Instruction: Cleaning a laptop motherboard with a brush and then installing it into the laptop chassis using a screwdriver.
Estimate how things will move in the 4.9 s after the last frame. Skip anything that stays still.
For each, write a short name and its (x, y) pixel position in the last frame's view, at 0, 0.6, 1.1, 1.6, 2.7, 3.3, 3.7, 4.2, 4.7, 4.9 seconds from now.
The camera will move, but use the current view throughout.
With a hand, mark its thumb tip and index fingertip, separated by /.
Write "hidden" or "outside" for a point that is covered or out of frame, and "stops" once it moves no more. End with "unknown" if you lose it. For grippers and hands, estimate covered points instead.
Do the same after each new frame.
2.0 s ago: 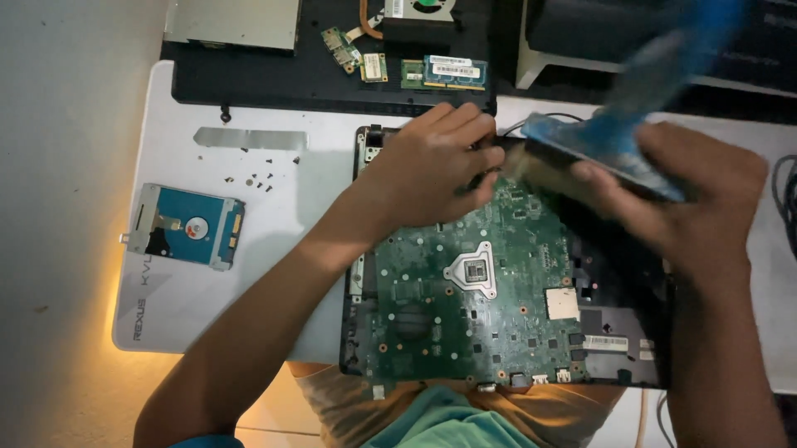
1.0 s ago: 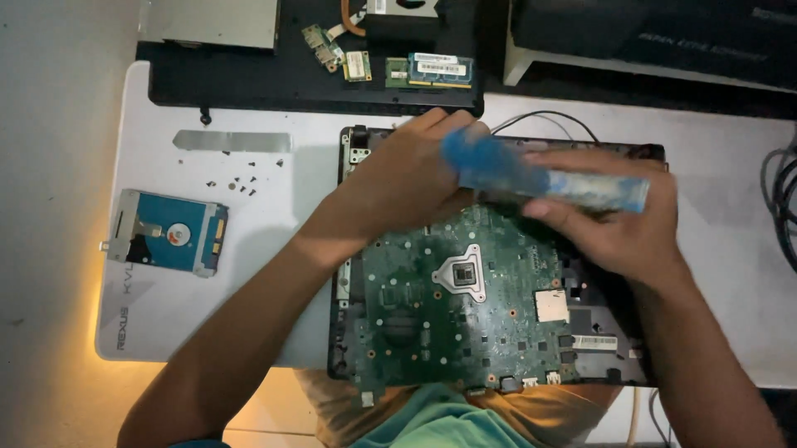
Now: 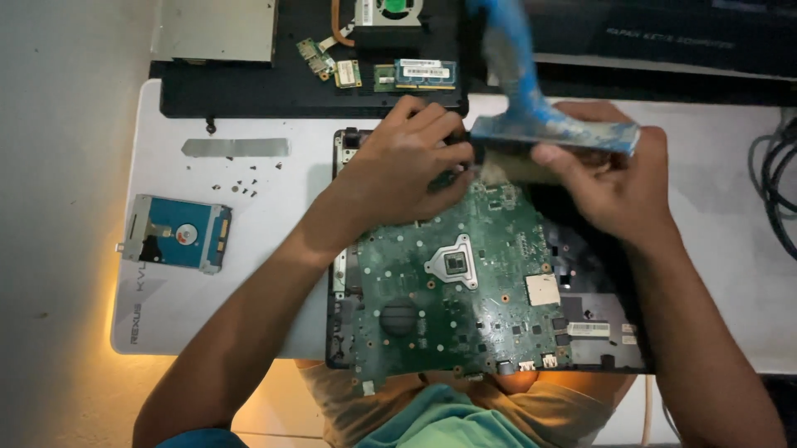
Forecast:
blue-handled paintbrush: (536, 118) (531, 120) (539, 126) (539, 104) (525, 115) (501, 134) (509, 123) (480, 142) (482, 160) (484, 158)
left hand: (469, 171)/(460, 164) (470, 179)/(466, 168) (464, 187)/(458, 166) (473, 169)/(464, 163) (469, 161)/(447, 152) (436, 117)/(456, 125) (434, 122)/(445, 128) (426, 128)/(438, 140) (415, 106)/(442, 117) (413, 128)/(446, 133)
right hand: (542, 157)/(553, 117) (532, 160)/(544, 116) (543, 171)/(553, 130) (538, 140)/(550, 115) (529, 158)/(543, 135) (508, 172)/(521, 142) (515, 156)/(524, 128) (494, 171)/(505, 143) (496, 190)/(502, 166) (500, 194)/(493, 159)

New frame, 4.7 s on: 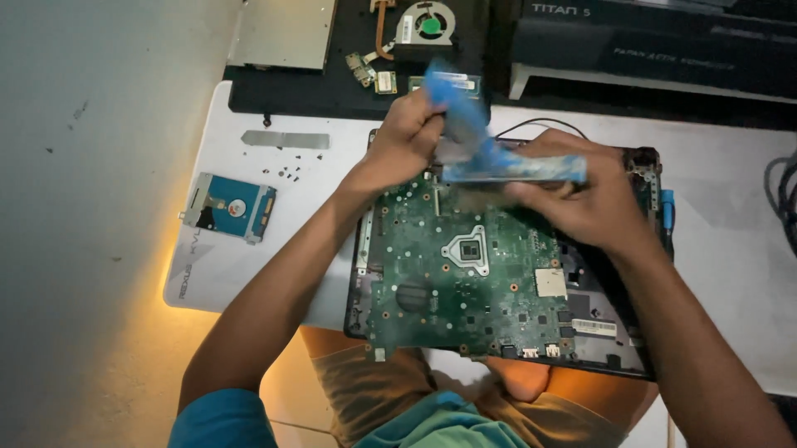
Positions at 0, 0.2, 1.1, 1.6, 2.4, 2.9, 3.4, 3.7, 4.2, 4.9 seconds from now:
blue-handled paintbrush: (494, 159) (496, 157) (456, 199) (485, 150) (532, 126) (529, 125) (568, 150) (556, 153) (508, 185) (535, 187)
left hand: (437, 110)/(461, 121) (434, 130)/(463, 135) (438, 129)/(463, 132) (442, 132)/(455, 126) (436, 133)/(460, 136) (442, 134)/(469, 142) (438, 137)/(464, 142) (442, 134)/(468, 138) (450, 150)/(461, 129) (439, 132)/(458, 126)
right hand: (507, 188)/(513, 166) (509, 191)/(504, 158) (465, 224)/(462, 185) (500, 191)/(500, 156) (539, 164)/(545, 150) (539, 159)/(549, 124) (586, 191)/(591, 157) (573, 192)/(578, 161) (543, 228)/(536, 187) (575, 234)/(565, 199)

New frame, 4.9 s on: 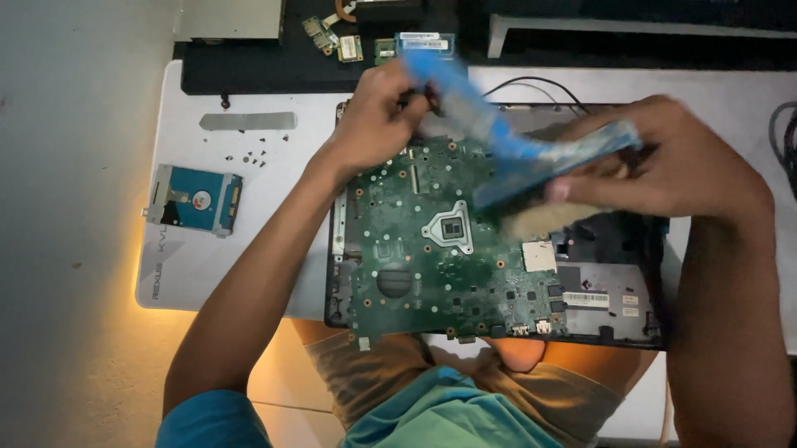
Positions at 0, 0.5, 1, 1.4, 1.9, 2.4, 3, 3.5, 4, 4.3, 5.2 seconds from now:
blue-handled paintbrush: (523, 156) (486, 186) (502, 188) (574, 173) (553, 189) (485, 187) (492, 201) (464, 179) (427, 150) (398, 78) (432, 124)
left hand: (418, 103)/(437, 94) (413, 109)/(438, 108) (415, 104)/(440, 108) (413, 106)/(440, 110) (410, 108)/(438, 111) (412, 110)/(437, 112) (406, 110)/(427, 113) (409, 105)/(430, 109) (296, 18)/(358, 52) (321, 30)/(364, 52) (321, 35)/(358, 50)
right hand: (568, 203)/(556, 166) (533, 222)/(535, 207) (529, 230)/(541, 215) (599, 223)/(575, 192) (581, 242)/(553, 210) (495, 230)/(488, 201) (505, 242)/(502, 221) (469, 214)/(472, 195) (464, 195)/(435, 154) (413, 117)/(412, 81) (458, 167)/(444, 134)

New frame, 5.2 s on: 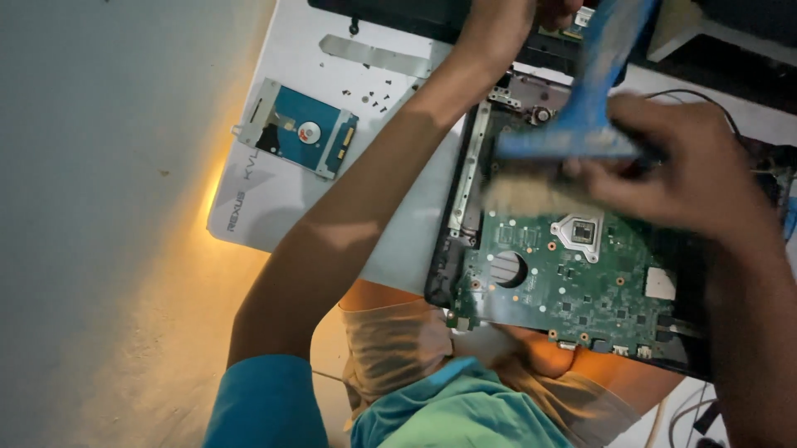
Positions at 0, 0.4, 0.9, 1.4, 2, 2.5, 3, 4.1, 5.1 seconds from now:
blue-handled paintbrush: (579, 128) (584, 79) (541, 233) (613, 122) (578, 189) (523, 235) (470, 319) (644, 337) (763, 335)
green laptop motherboard: (570, 243) (570, 243) (570, 243) (570, 243) (570, 243) (570, 243) (537, 256) (542, 257) (544, 262)
left hand: outside/(535, 13) outside/(547, 25) outside/(536, 33) outside/(537, 32) outside/(544, 23) (574, 100)/(580, 92) (572, 194)/(581, 117) (569, 195)/(584, 120) (571, 205)/(590, 126)
right hand: (588, 185)/(587, 144) (568, 121)/(585, 73) (554, 229)/(525, 196) (606, 165)/(621, 90) (567, 249)/(565, 169) (533, 258)/(522, 177) (446, 344)/(415, 292) (605, 371)/(626, 297) (711, 371)/(754, 298)

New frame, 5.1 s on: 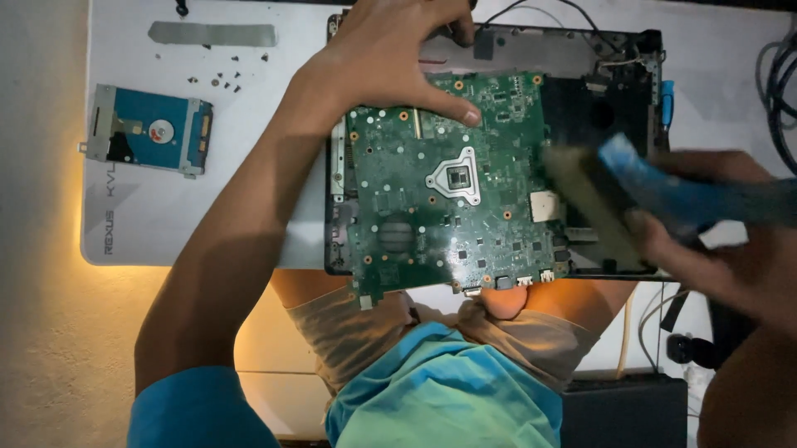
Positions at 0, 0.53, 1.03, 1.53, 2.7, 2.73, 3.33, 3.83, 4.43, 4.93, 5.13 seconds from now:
blue-handled paintbrush: (660, 195) (591, 139) (625, 48) (582, 78) (526, 64) (541, 55) (571, 31) (614, 25) (597, 51) (439, 110) (403, 87)
left hand: (468, 130)/(460, 45) (467, 128)/(457, 43) (471, 133)/(461, 40) (466, 90)/(455, 47) (432, 18)/(439, 39) (435, 21)/(439, 41) (434, 14)/(446, 20) (435, 18)/(440, 28) (439, 25)/(444, 35) (431, 7)/(442, 8) outside
right hand: (625, 244)/(646, 165) (577, 183)/(584, 111) (605, 79)/(640, 5) (561, 126)/(585, 50) (514, 103)/(533, 40) (526, 95)/(548, 32) (562, 71)/(591, 6) (597, 55)/outside (582, 86)/(614, 27) (421, 157)/(417, 108) (389, 125)/(408, 74)

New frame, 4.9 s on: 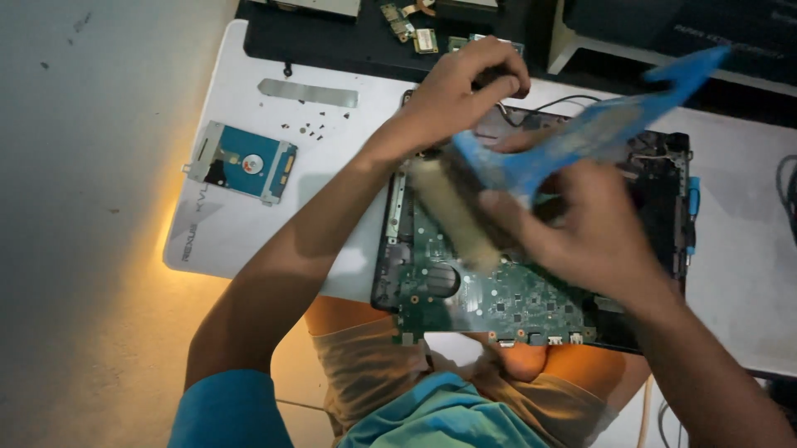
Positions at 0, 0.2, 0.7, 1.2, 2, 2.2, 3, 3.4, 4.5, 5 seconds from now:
blue-handled paintbrush: (517, 171) (484, 146) (572, 148) (666, 147) (525, 165) (485, 126) (685, 134) (442, 251) outside outside
left hand: (513, 86)/(522, 88) (503, 65)/(520, 67) (501, 71)/(520, 73) (516, 87)/(531, 86) (496, 33)/(532, 85) (461, 10)/(526, 60) (482, 19)/(540, 78) (493, 20)/(547, 75) (537, 93)/(550, 89) (453, 207)/(450, 167)
right hand: (495, 207)/(495, 166) (469, 176)/(487, 137) (561, 179)/(572, 132) (642, 171)/(672, 133) (505, 196)/(516, 148) (470, 155)/(492, 126) (661, 153)/(706, 109) (460, 247)/(437, 234) (794, 258)/outside (787, 300)/outside

